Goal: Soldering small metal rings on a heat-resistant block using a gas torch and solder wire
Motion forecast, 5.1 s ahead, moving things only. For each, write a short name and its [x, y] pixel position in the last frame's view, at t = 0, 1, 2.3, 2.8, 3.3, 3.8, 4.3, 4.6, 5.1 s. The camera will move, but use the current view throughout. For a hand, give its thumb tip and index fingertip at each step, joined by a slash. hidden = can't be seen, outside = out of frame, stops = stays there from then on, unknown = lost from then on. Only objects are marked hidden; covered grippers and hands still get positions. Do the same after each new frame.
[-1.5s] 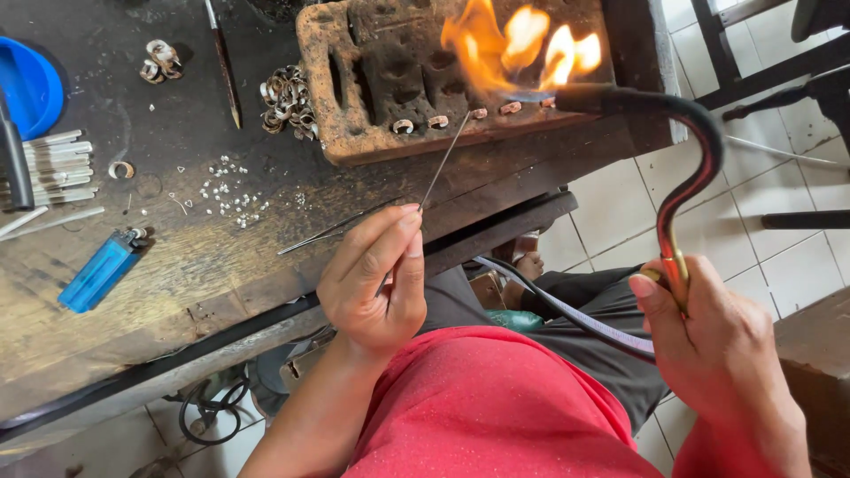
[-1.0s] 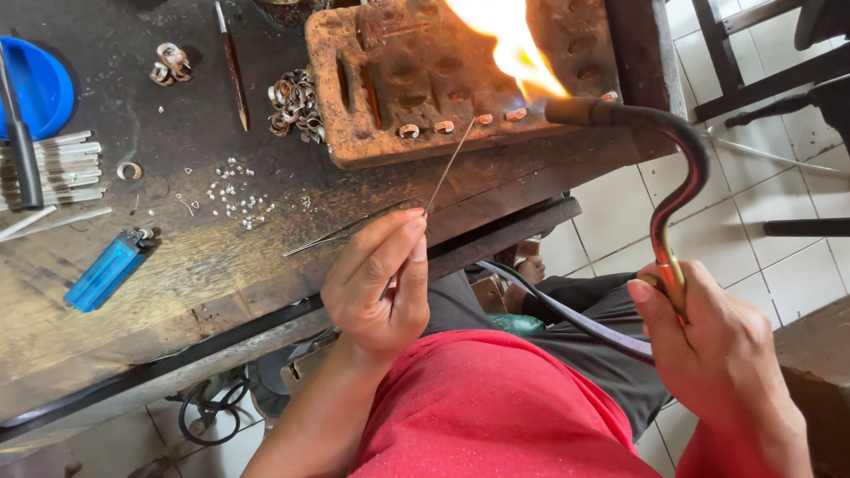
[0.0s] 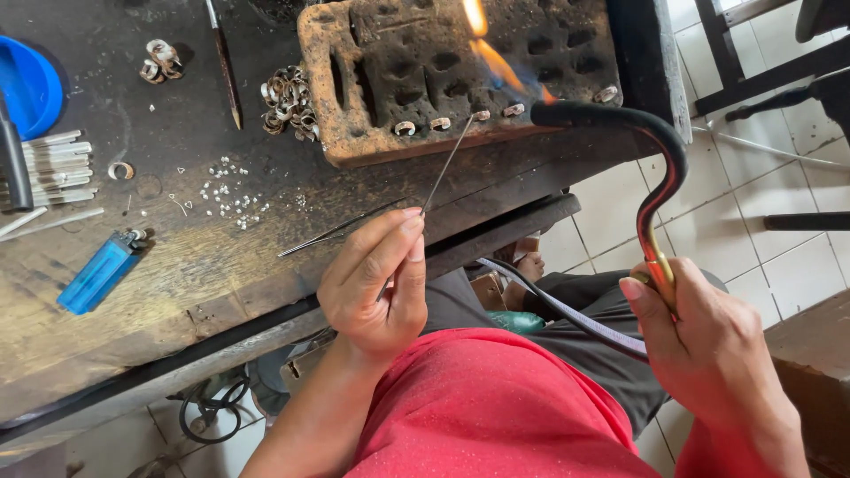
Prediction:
gas torch with curved neck: [663, 191] [641, 184] [682, 157] [647, 179] [680, 185] [648, 200] [656, 203] [670, 195] [685, 190]
thin solder wire: [445, 165] [450, 171] [424, 185] [429, 185] [438, 178] [452, 178] [453, 171] stops
left hand: [415, 238]/[418, 225] [417, 245]/[419, 231] [389, 260]/[394, 246] [396, 257]/[401, 243] [402, 253]/[407, 239] [424, 247]/[427, 234] stops
right hand: [638, 289]/[656, 303] [620, 280]/[626, 288] [629, 266]/[630, 277] [609, 281]/[612, 288] [626, 283]/[627, 293] [611, 291]/[617, 297] [618, 292]/[622, 300] [630, 289]/[636, 291] [663, 298]/[687, 311]

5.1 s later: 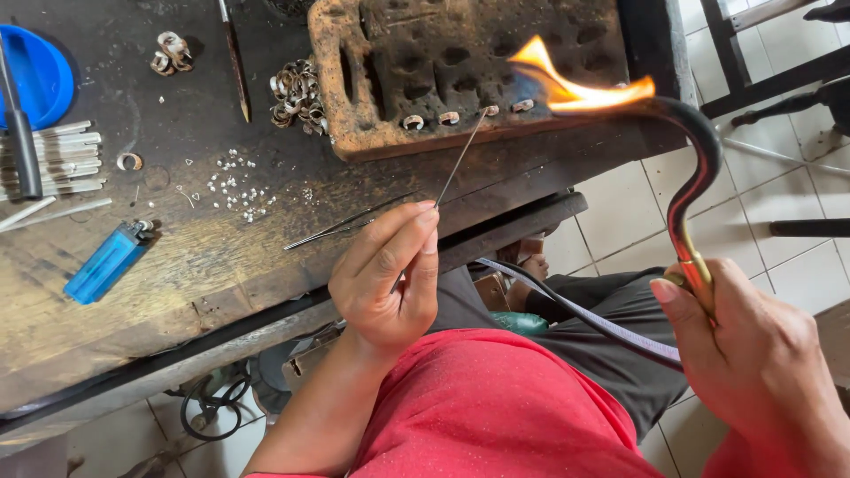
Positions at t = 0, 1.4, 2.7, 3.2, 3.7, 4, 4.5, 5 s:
gas torch with curved neck: [695, 186] [673, 184] [666, 195] [679, 196] [715, 193] [674, 199] [692, 189] [671, 190]
right hand: [670, 295]/[695, 309] [643, 285]/[665, 298] [626, 289]/[634, 296] [633, 290]/[639, 297] [653, 288]/[660, 291] [634, 294]/[644, 301] [649, 288]/[659, 299] [641, 290]/[656, 296]

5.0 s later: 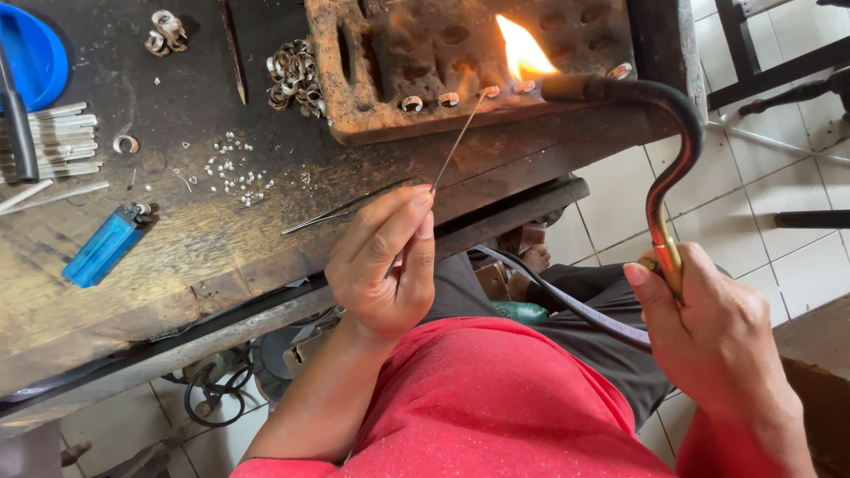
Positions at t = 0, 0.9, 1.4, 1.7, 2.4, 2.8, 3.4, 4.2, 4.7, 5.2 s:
gas torch with curved neck: [673, 174] [705, 172] [686, 176] [679, 177] [699, 177] [688, 181] [675, 183] [695, 181] [685, 183] [699, 184]
right hand: [641, 276]/[657, 282] [654, 270]/[664, 277] [646, 270]/[666, 285] [645, 274]/[662, 282] [662, 277]/[672, 285] [656, 275]/[663, 276] [648, 276]/[663, 283] [657, 275]/[668, 278] [650, 275]/[670, 285] [658, 276]/[668, 282]

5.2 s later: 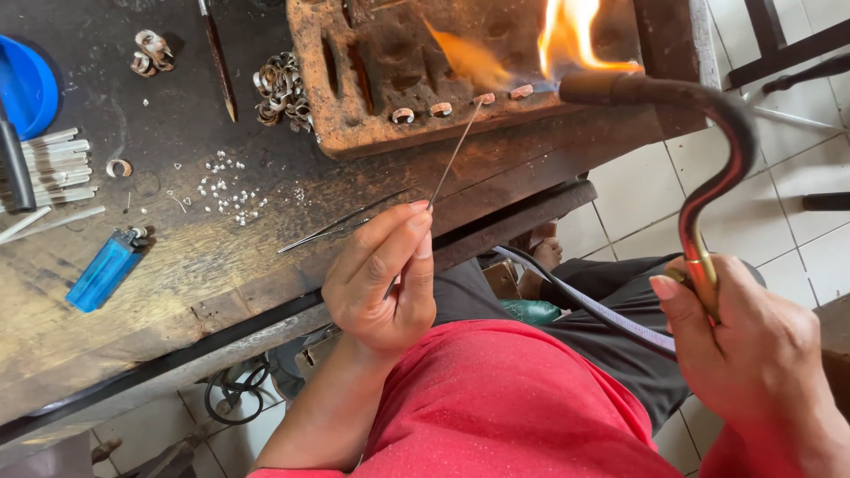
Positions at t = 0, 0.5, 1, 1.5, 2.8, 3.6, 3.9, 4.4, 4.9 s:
gas torch with curved neck: [715, 187] [698, 190] [695, 191] [691, 194] [692, 190] [686, 190] [682, 193] [684, 193] [692, 191]
right hand: [671, 285]/[683, 290] [659, 287]/[679, 293] stops

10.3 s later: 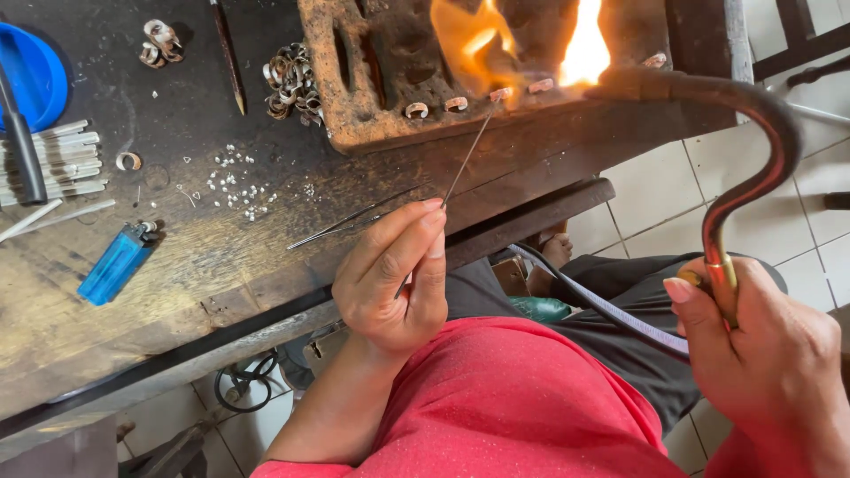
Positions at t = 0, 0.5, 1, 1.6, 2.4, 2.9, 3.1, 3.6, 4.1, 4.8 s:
gas torch with curved neck: [748, 190] [725, 194] [767, 188] [807, 158] [696, 164] [683, 158] [674, 163] [746, 166] [677, 177] [712, 187]
thin solder wire: [469, 154] [472, 155] [470, 156] [448, 154] [432, 165] [390, 184] [389, 189] [383, 193] [390, 186] [380, 157]
left hand: [435, 234]/[440, 219] [438, 233]/[444, 218] [437, 237]/[439, 223] [415, 242]/[419, 224] [395, 255]/[398, 237] [355, 267]/[362, 248] [355, 269]/[361, 250] [350, 270]/[358, 254] [356, 264]/[363, 249] [333, 236]/[348, 216]
right hand: [687, 286]/[697, 285] [676, 290]/[690, 290] [689, 284]/[701, 278] [698, 262]/[707, 257] [645, 279]/[663, 282] [650, 280]/[660, 282] [643, 287]/[664, 292] [669, 286]/[681, 291] [636, 293]/[655, 294] [651, 293]/[673, 296]

